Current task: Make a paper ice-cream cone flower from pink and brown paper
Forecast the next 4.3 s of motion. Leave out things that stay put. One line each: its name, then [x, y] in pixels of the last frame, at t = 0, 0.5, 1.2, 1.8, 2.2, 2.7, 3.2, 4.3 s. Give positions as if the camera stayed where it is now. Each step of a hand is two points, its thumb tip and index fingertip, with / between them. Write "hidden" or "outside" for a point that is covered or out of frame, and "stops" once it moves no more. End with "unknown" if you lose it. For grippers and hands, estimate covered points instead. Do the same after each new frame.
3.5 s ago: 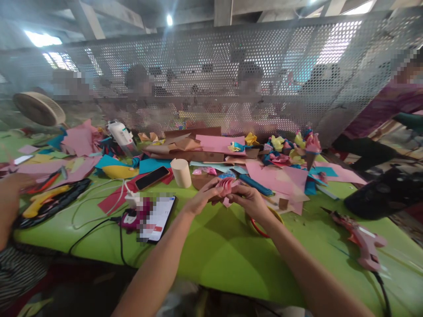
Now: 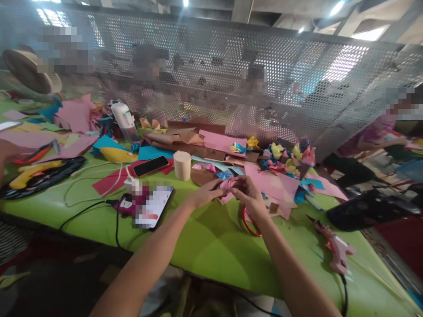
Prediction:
brown paper cone: [216, 191] [218, 185] [224, 181] [229, 190] [230, 194] stops
pink paper swirl: [228, 186] [246, 185] [233, 191] hidden hidden hidden hidden hidden
pink hot glue gun: [336, 246] [336, 246] [336, 246] [367, 254] [318, 224] [275, 207] [274, 208] [272, 210]
right hand: [231, 188]/[234, 182] [246, 178]/[245, 184] [294, 211]/[291, 207] [340, 249]/[339, 249] [307, 234]/[294, 228] [264, 218]/[262, 221] [263, 218]/[264, 225] [261, 220]/[260, 218]

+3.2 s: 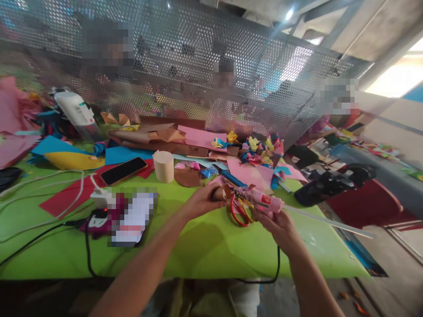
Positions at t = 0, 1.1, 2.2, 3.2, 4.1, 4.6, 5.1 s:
left hand: [230, 204]/[224, 195] [225, 203]/[220, 194] [218, 202]/[219, 197] [215, 200]/[217, 196] [228, 206]/[224, 190] [228, 200]/[226, 186] [228, 203]/[221, 190]
right hand: [252, 211]/[253, 217] [250, 214]/[248, 211] [250, 214]/[248, 211] [248, 217]/[246, 215] [248, 212]/[241, 205] [249, 213]/[243, 206] [250, 213]/[243, 208]

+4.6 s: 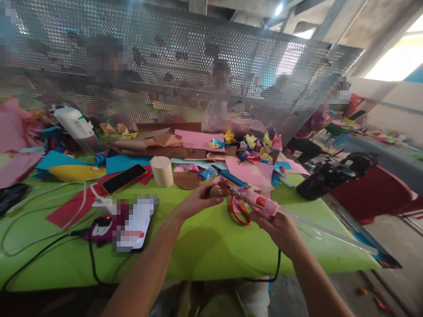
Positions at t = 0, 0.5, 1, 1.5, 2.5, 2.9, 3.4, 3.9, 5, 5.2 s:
left hand: [225, 200]/[224, 186] [226, 203]/[220, 190] [226, 203]/[218, 191] [226, 201]/[221, 191] [226, 200]/[223, 191] [225, 200]/[222, 193] [223, 194]/[221, 190] [217, 187]/[217, 196] [216, 184]/[211, 201] [217, 186]/[212, 201]
right hand: [248, 211]/[243, 205] [248, 211]/[243, 206] [249, 214]/[245, 210] [249, 213]/[245, 208] [253, 214]/[248, 207] [251, 213]/[247, 207] [250, 212]/[247, 209] [247, 212]/[244, 206] [246, 213]/[245, 213] [246, 213]/[246, 213]

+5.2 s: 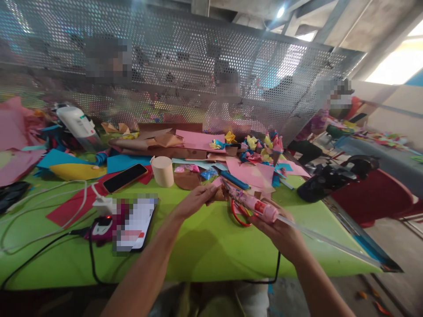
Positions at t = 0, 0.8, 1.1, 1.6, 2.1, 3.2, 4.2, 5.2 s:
brown paper cone: [217, 195] [217, 194] [217, 194] [217, 194] [217, 194] [217, 191] [212, 188] [193, 174]
pink hot glue gun: [255, 206] [254, 206] [254, 206] [254, 206] [255, 206] [264, 205] [306, 207] [305, 213]
left hand: [218, 186]/[213, 202] [219, 187]/[213, 202] [219, 186]/[214, 202] [219, 187]/[212, 202] [220, 187]/[215, 201] [220, 187]/[217, 195] [222, 200]/[217, 187] [203, 179]/[200, 176]
right hand: [247, 214]/[247, 215] [248, 214]/[248, 216] [249, 213]/[250, 216] [248, 213]/[252, 217] [249, 213]/[252, 218] [256, 217]/[252, 210] [299, 206]/[302, 218] [216, 188]/[217, 191]

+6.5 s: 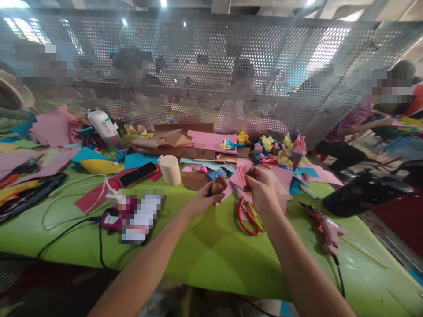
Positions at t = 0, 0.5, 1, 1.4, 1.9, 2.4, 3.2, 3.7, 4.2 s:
brown paper cone: [219, 186] [219, 189] [220, 189] [219, 190] [219, 192] [205, 187] [203, 182] [206, 182] [213, 185]
pink paper swirl: [241, 178] [231, 183] [232, 185] [229, 188] [228, 188] [230, 189] [218, 182] [230, 180] [232, 181]
left hand: [228, 196]/[225, 187] [228, 198]/[226, 186] [226, 201]/[224, 184] [224, 202]/[225, 185] [224, 204]/[225, 183] [223, 197]/[220, 185] [221, 190]/[216, 183] [220, 189]/[214, 181] [219, 191]/[217, 185]
right hand: [241, 177]/[247, 177] [232, 180]/[239, 181] [232, 179]/[237, 181] [229, 182]/[234, 182] [229, 184]/[231, 183] [231, 183]/[232, 182] [217, 187]/[220, 183] [223, 182]/[225, 182] [227, 184]/[232, 190]

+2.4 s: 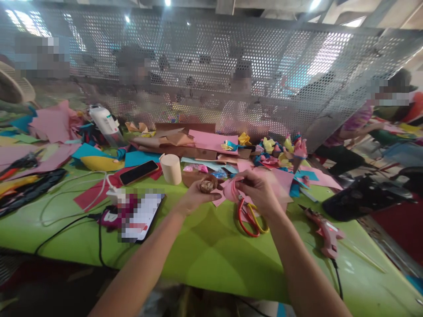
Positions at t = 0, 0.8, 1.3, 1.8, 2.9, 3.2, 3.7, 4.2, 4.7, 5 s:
brown paper cone: [207, 187] [204, 182] [208, 182] [214, 185] [216, 188] [218, 188] [220, 190] [222, 190] stops
pink paper swirl: [231, 189] [220, 182] [232, 180] [234, 182] [229, 184] [230, 184] [232, 185] [232, 188] [229, 188] [227, 188]
left hand: [225, 197]/[222, 185] [222, 190]/[217, 183] [221, 189]/[216, 181] [220, 191]/[218, 186] [224, 195]/[222, 188] [225, 196]/[224, 187] [224, 198]/[226, 188] [232, 204]/[228, 190] [234, 198]/[223, 199] [234, 197]/[222, 200]
right hand: [233, 184]/[234, 183] [218, 187]/[221, 184] [225, 183]/[227, 183] [229, 184]/[234, 191] [231, 182]/[237, 192] [230, 183]/[236, 192] [232, 183]/[237, 193] [232, 183]/[238, 192] [228, 184]/[233, 194] [226, 185]/[231, 195]

